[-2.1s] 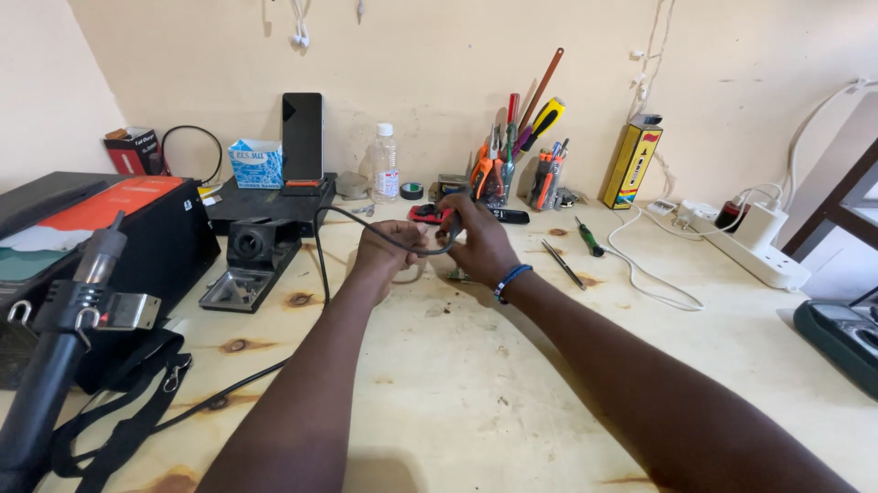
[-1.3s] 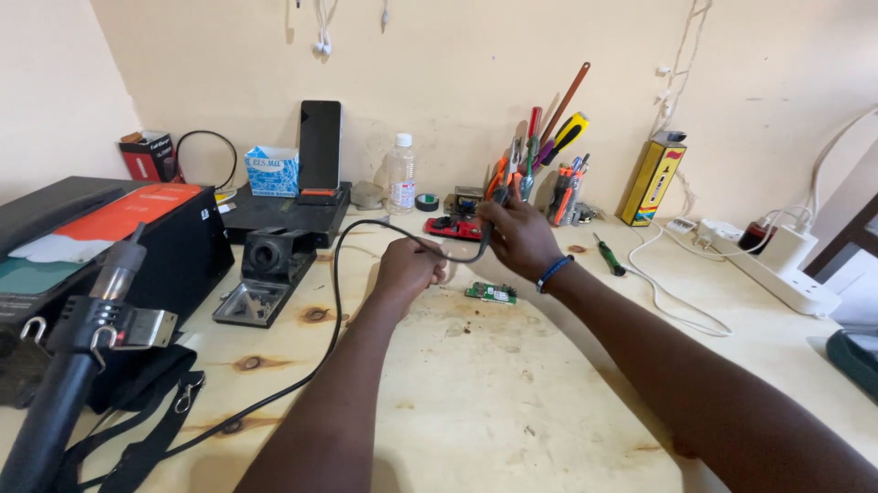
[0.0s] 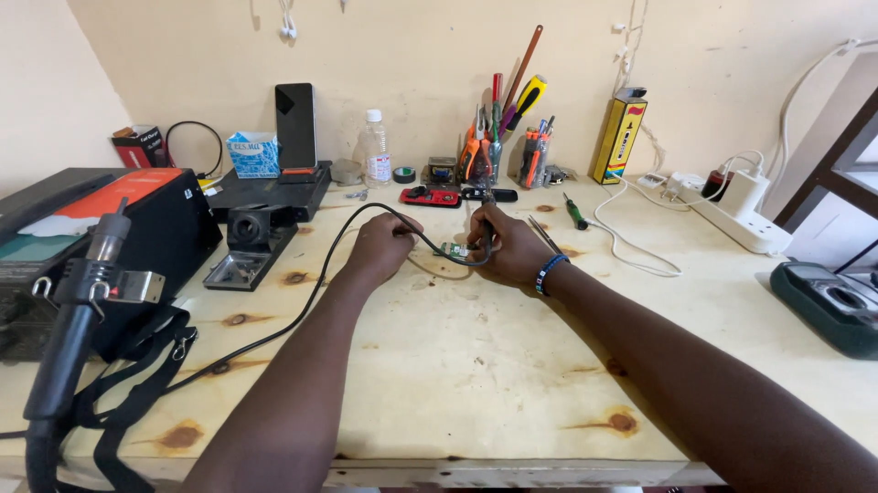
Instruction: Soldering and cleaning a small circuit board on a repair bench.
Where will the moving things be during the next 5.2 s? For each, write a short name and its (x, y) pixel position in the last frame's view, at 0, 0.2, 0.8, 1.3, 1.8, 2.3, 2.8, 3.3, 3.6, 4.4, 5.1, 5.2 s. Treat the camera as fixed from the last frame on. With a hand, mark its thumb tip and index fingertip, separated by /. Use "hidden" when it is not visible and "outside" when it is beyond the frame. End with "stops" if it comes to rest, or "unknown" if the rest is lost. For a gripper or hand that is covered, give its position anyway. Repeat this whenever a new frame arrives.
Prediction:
black corded soldering iron: (487, 219) (487, 220) (486, 219) (490, 212) (495, 209) (526, 173) (517, 189) (478, 220) (473, 222) (469, 226) stops
small green circuit board with white screen: (458, 252) (457, 251) (455, 246) (456, 232) (453, 212) (436, 239) (421, 235) stops
left hand: (415, 239)/(424, 233) (425, 246)/(434, 234) (446, 250)/(452, 234) (445, 228)/(434, 198) (445, 215)/(449, 219) (428, 229)/(435, 226) (423, 244)/(420, 224) stops
right hand: (474, 256)/(470, 234) (473, 255)/(470, 231) (469, 250)/(472, 230) (475, 232)/(475, 213) (469, 220)/(480, 211) (508, 164)/(501, 173) (497, 179)/(501, 186) (460, 214)/(458, 215) (453, 227)/(454, 221) stops

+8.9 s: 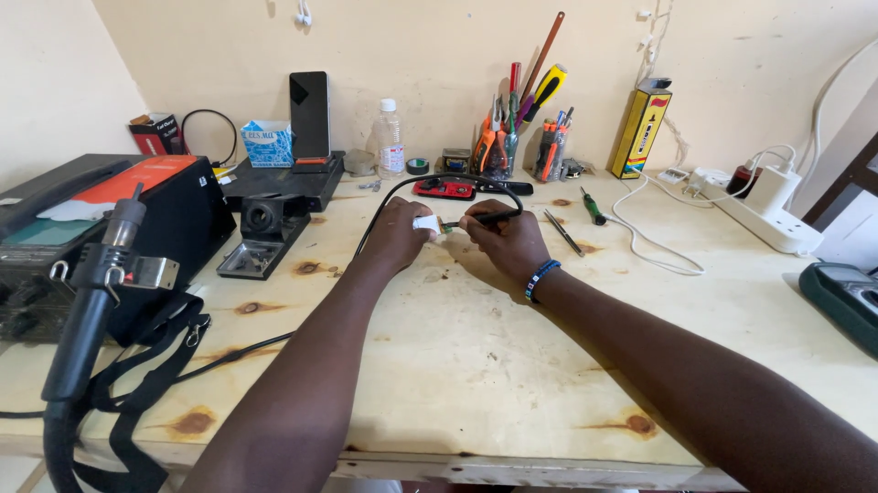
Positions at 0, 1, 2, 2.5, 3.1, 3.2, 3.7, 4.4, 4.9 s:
black corded soldering iron: (483, 219) (483, 220) (505, 185) (487, 145) (478, 155) (487, 150) (493, 151) (510, 144) (534, 183)
thin piece of solder wire: hidden hidden hidden hidden hidden hidden hidden (342, 155) (379, 184)
left hand: (432, 233)/(429, 214) (433, 233)/(429, 214) (430, 233)/(425, 214) (438, 236)/(434, 220) (438, 220)/(437, 228) (433, 218)/(432, 228) (357, 182)/(358, 176) (357, 170)/(355, 173) (401, 221)/(397, 219)
right hand: (464, 221)/(465, 216) (467, 223)/(464, 218) (485, 189)/(486, 186) (477, 155)/(477, 156) (475, 159)/(476, 171) (480, 158)/(483, 165) (480, 156)/(483, 170) (500, 143)/(501, 159) (525, 179)/(522, 189)

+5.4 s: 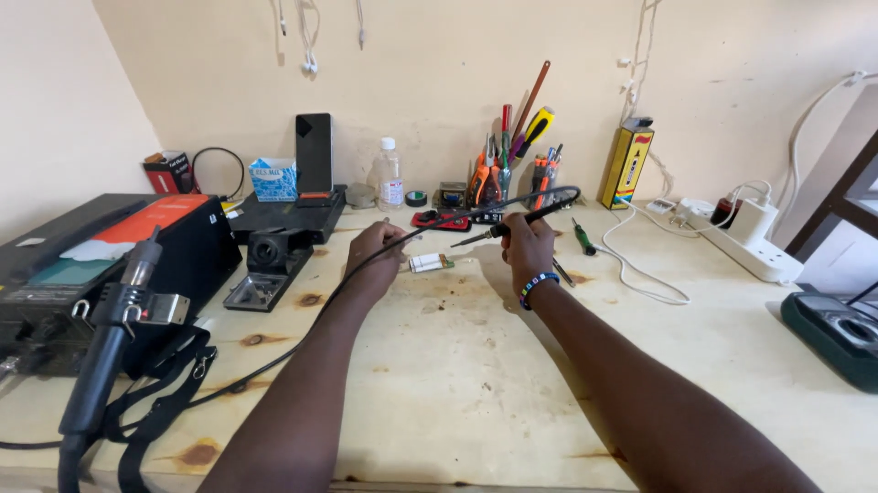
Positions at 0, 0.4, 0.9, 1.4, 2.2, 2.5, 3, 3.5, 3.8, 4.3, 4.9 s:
black corded soldering iron: (514, 223) (506, 223) (500, 226) (498, 224) (473, 234) (481, 233) (485, 229) (480, 232) (475, 236) stops
thin piece of solder wire: (387, 222) (386, 220) (415, 230) (412, 243) (415, 244) (416, 245) hidden hidden hidden hidden hidden
left hand: (399, 239)/(404, 239) (403, 231)/(392, 236) (415, 235)/(415, 239) (411, 253)/(412, 250) (414, 261)/(411, 258) (414, 260)/(412, 257) (429, 261)/(424, 237) (424, 266)/(420, 246) stops
right hand: (507, 218)/(507, 228) (503, 212)/(506, 222) (496, 211)/(505, 226) (493, 214)/(497, 224) (470, 223)/(470, 236) (474, 224)/(474, 236) (472, 223)/(474, 231) (469, 228)/(469, 234) (463, 232)/(464, 232) stops

